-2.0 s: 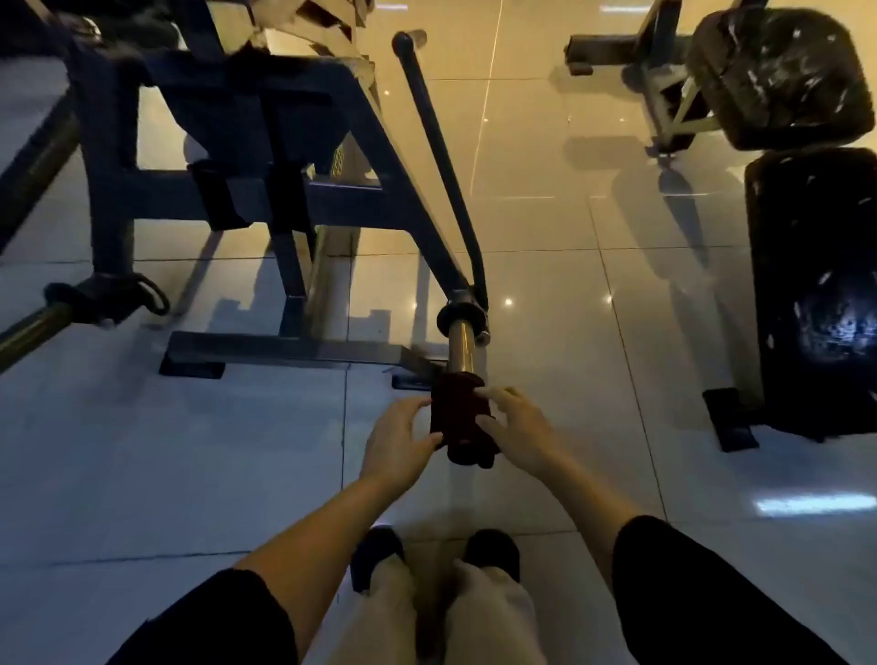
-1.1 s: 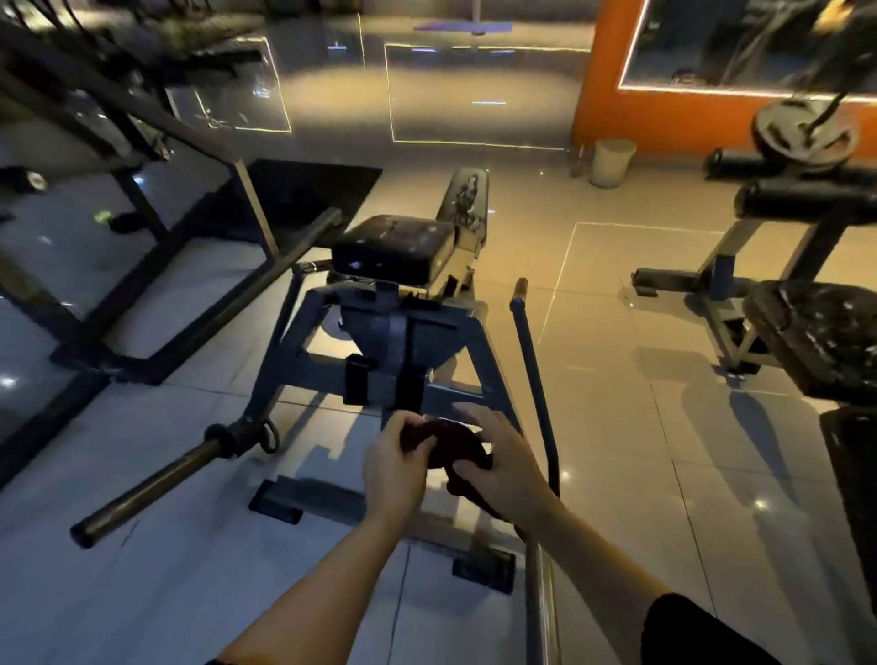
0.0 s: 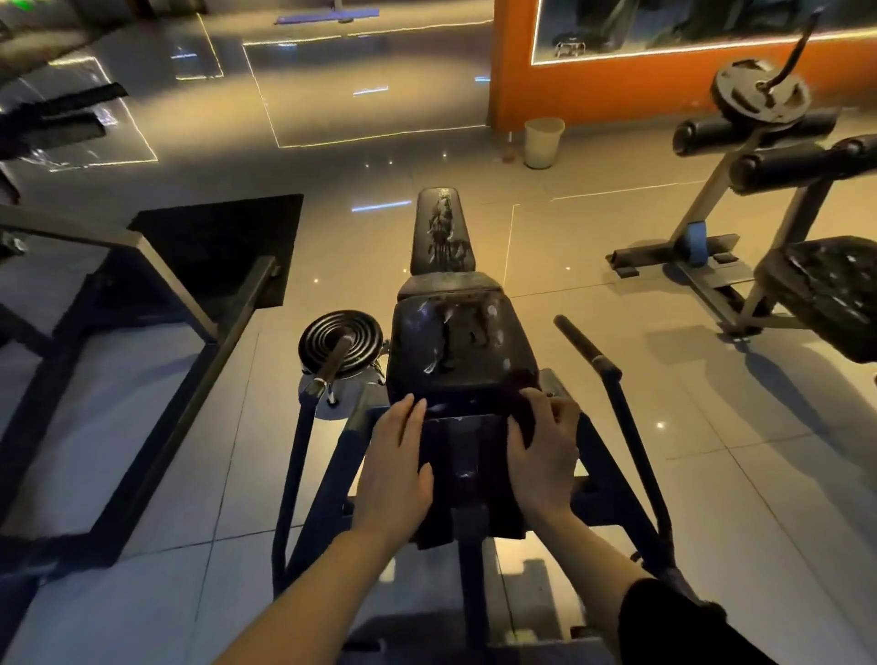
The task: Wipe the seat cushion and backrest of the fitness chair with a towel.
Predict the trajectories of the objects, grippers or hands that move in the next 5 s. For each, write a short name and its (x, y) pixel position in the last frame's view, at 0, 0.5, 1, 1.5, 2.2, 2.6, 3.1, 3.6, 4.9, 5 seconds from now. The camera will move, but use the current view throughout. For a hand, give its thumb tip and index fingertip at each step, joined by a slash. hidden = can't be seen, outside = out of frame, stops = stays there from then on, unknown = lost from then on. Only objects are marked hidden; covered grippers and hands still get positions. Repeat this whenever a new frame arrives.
dark red towel: (502, 452) (510, 430) (504, 425) (496, 421) (416, 420) (408, 422) (406, 418) (461, 412) (504, 402) (492, 400)
left hand: (427, 456)/(419, 393) (405, 460)/(416, 392) (398, 450)/(417, 390) (399, 454)/(417, 390) (369, 436)/(385, 382) (370, 447)/(383, 391) (372, 452)/(383, 395) (381, 457)/(390, 398) (412, 449)/(413, 389) (417, 448)/(417, 390)
right hand: (513, 417)/(518, 393) (505, 416)/(518, 401) (496, 414)/(513, 402) (486, 415)/(498, 400) (407, 414)/(418, 402) (403, 421)/(412, 405) (398, 432)/(407, 409) (450, 425)/(454, 411) (488, 414)/(492, 397) (476, 418)/(481, 398)

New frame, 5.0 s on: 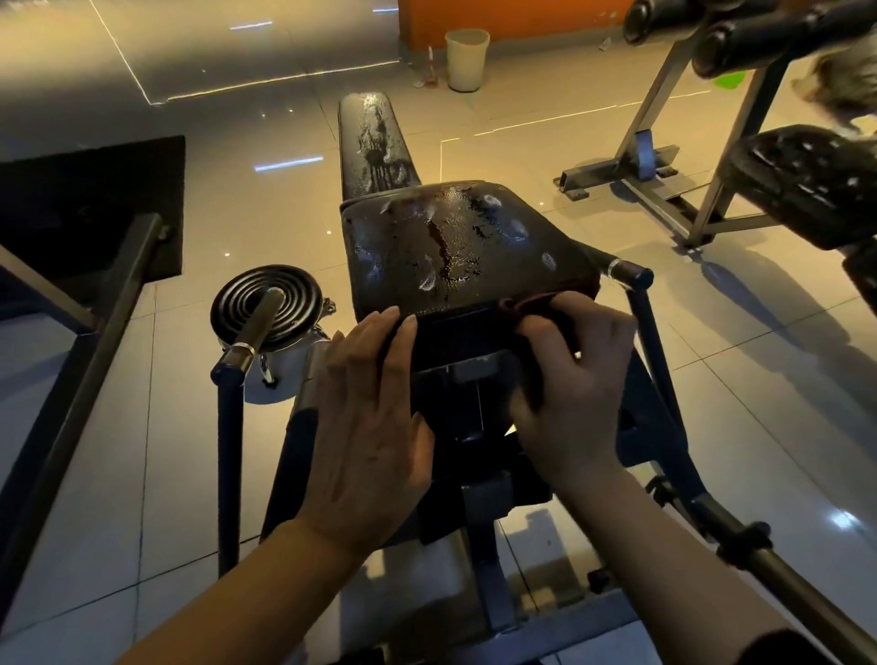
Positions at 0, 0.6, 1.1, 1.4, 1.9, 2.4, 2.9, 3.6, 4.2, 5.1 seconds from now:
dark red towel: (541, 315) (562, 308) (379, 348) (544, 288) (499, 234) (496, 228) (489, 227) (471, 224) (446, 258) (447, 273)
left hand: (421, 415)/(414, 317) (410, 415)/(390, 319) (345, 419)/(332, 323) (402, 417)/(404, 315) (436, 307)/(387, 259) (432, 306)/(391, 264) (435, 305)/(391, 267) (405, 329)/(359, 284) (418, 343)/(370, 297) (426, 373)/(383, 316)
right hand: (514, 350)/(524, 315) (541, 344)/(542, 309) (377, 400)/(354, 367) (553, 313)/(546, 273) (506, 233)/(492, 219) (511, 246)/(487, 205) (518, 246)/(488, 214) (483, 239)/(464, 209) (478, 276)/(425, 247) (485, 294)/(423, 257)

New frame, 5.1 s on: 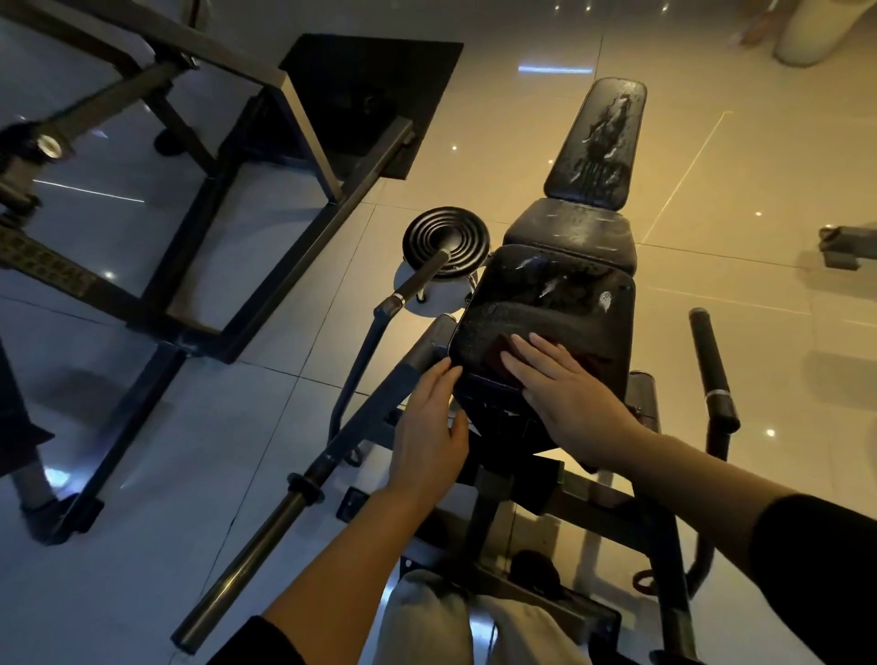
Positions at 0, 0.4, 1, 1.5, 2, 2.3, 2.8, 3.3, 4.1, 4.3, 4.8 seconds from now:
dark red towel: (507, 359) (511, 361) (528, 315) (520, 310) (505, 268) (501, 247) (525, 293) (511, 250) (527, 254) (582, 269) (591, 257)
left hand: (460, 409)/(457, 362) (480, 410)/(483, 361) (494, 374)/(490, 337) (483, 312)/(484, 293) (495, 304)/(479, 295) (493, 305)/(480, 296) (489, 307)/(483, 299) (491, 309)/(488, 303) (492, 324)/(491, 311) (547, 319)/(543, 309) (549, 326)/(545, 315)
right hand: (521, 387)/(500, 340) (524, 391)/(502, 345) (512, 346)/(513, 303) (505, 341)/(499, 299) (496, 290)/(486, 260) (490, 263)/(485, 238) (516, 321)/(509, 288) (492, 269)/(497, 241) (509, 277)/(510, 248) (571, 291)/(572, 262) (572, 274)/(584, 250)

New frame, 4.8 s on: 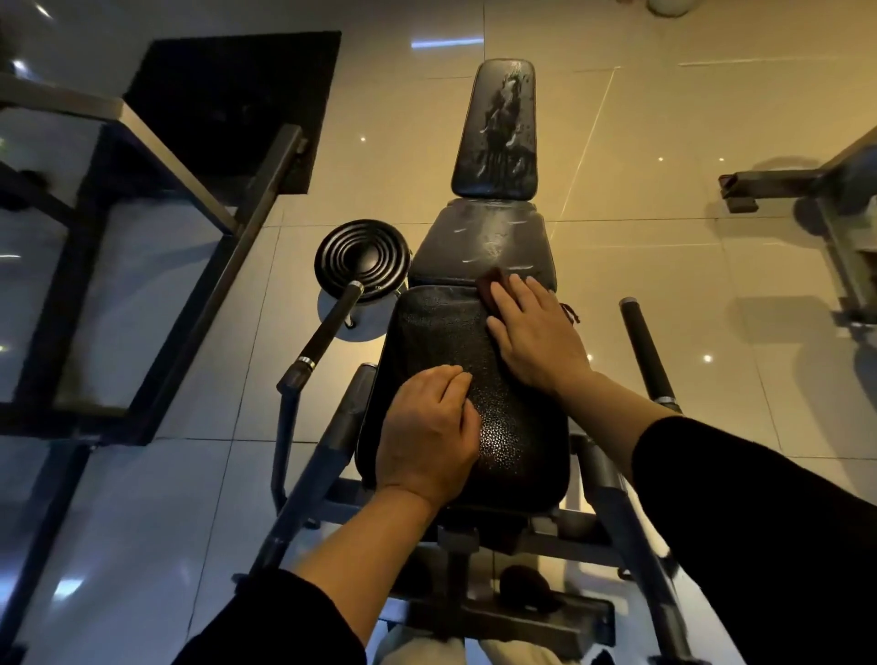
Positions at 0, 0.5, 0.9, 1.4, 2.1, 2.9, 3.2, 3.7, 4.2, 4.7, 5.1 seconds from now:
dark red towel: (504, 291) (482, 329) (499, 292) (505, 302) (469, 306) (371, 371) (481, 349) (392, 389) (451, 436) (502, 409) (477, 377)
left hand: (469, 399)/(465, 378) (461, 400)/(457, 381) (461, 396)/(460, 380) (457, 397)/(457, 381) (456, 400)/(458, 384) (395, 465)/(394, 439) (447, 473)/(448, 442) (376, 502)/(356, 456) (397, 491)/(391, 438) (454, 403)/(457, 343) (454, 389)/(469, 310)
right hand: (488, 316)/(496, 281) (479, 360)/(471, 317) (483, 310)/(490, 275) (502, 328)/(497, 295) (470, 331)/(462, 293) (376, 397)/(358, 360) (485, 375)/(475, 334) (370, 429)/(375, 376) (490, 456)/(451, 408) (535, 418)/(507, 337) (510, 382)/(510, 329)

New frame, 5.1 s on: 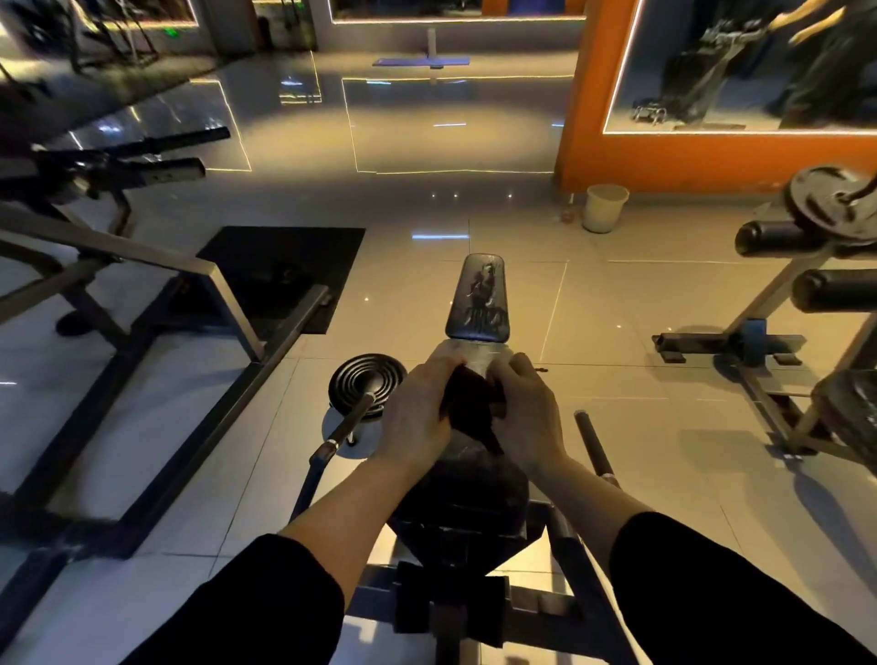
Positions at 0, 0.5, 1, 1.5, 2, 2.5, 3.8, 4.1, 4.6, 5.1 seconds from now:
dark red towel: (469, 398) (468, 444) (477, 419) (451, 391) (418, 387) (409, 383) (445, 385) (414, 385) (441, 410) (415, 416)
left hand: (458, 400)/(465, 358) (432, 463)/(444, 450) (422, 434)/(420, 426) (417, 435)/(412, 424) (415, 435)/(404, 419) (419, 437)/(405, 415) (426, 430)/(423, 427) (417, 427)/(413, 421) (400, 434)/(401, 418) (389, 446)/(389, 436)
right hand: (486, 407)/(485, 376) (470, 444)/(480, 424) (445, 432)/(467, 405) (437, 414)/(445, 384) (406, 417)/(406, 392) (396, 401)/(399, 392) (440, 402)/(443, 384) (404, 407)/(404, 388) (449, 414)/(442, 381) (394, 438)/(395, 404)

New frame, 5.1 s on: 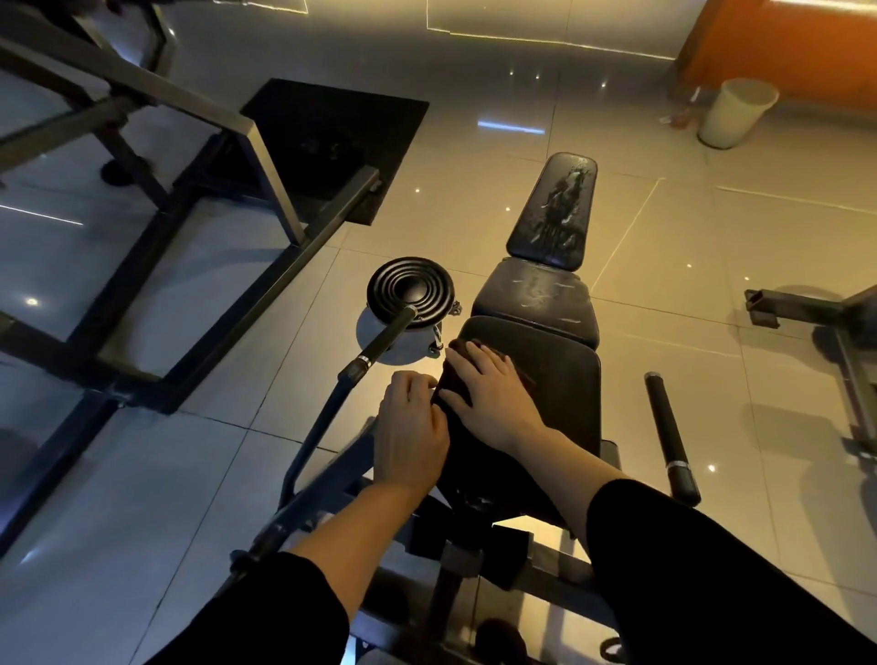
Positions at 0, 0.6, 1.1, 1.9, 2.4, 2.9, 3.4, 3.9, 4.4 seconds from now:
dark red towel: (469, 362) (465, 343) (480, 328) (544, 336) (574, 353) (533, 344) (478, 323) (466, 331) (534, 380)
left hand: (432, 394)/(434, 382) (456, 389)/(461, 384) (485, 387)/(482, 370) (495, 388)/(484, 365) (496, 389)/(483, 370) (498, 388)/(483, 372) (492, 386)/(481, 375) (460, 381)/(467, 361) (472, 445)/(473, 420)
right hand: (439, 385)/(445, 341) (454, 360)/(456, 333) (476, 342)/(476, 320) (535, 346)/(541, 333) (557, 364)/(569, 355) (521, 362)/(532, 339) (472, 344)/(472, 319) (458, 351)/(458, 326) (526, 404)/(524, 375)

